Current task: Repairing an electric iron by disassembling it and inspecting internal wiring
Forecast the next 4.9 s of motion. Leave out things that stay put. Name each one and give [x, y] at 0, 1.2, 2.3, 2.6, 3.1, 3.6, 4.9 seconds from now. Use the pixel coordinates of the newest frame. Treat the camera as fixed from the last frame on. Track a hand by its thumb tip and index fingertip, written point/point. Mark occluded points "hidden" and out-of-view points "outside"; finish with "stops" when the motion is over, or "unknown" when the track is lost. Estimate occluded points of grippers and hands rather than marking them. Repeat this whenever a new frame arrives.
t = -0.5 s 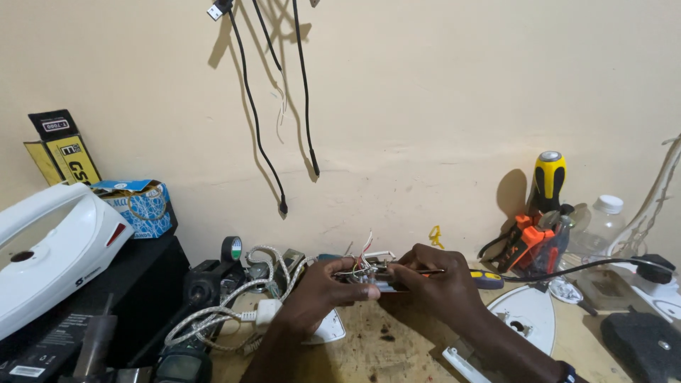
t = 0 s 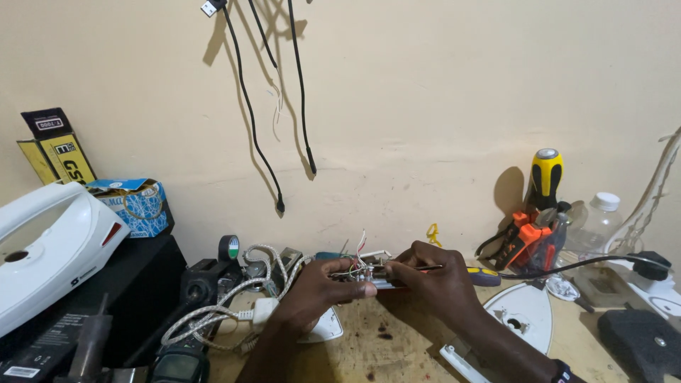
thin metal hand tool: [417, 268] [421, 251] [421, 251] [411, 246] hidden hidden hidden
left hand: [374, 287]/[375, 272] [375, 289]/[370, 265] [373, 285]/[367, 263] [374, 286]/[369, 262] [378, 281]/[382, 267] [378, 283]/[381, 266] [372, 271]/[365, 249]
right hand: [390, 264]/[403, 277] [396, 252]/[410, 263] [407, 242]/[405, 256] [405, 245]/[394, 246] [393, 257]/[389, 263] [393, 257]/[395, 267] [378, 243]/[381, 252]

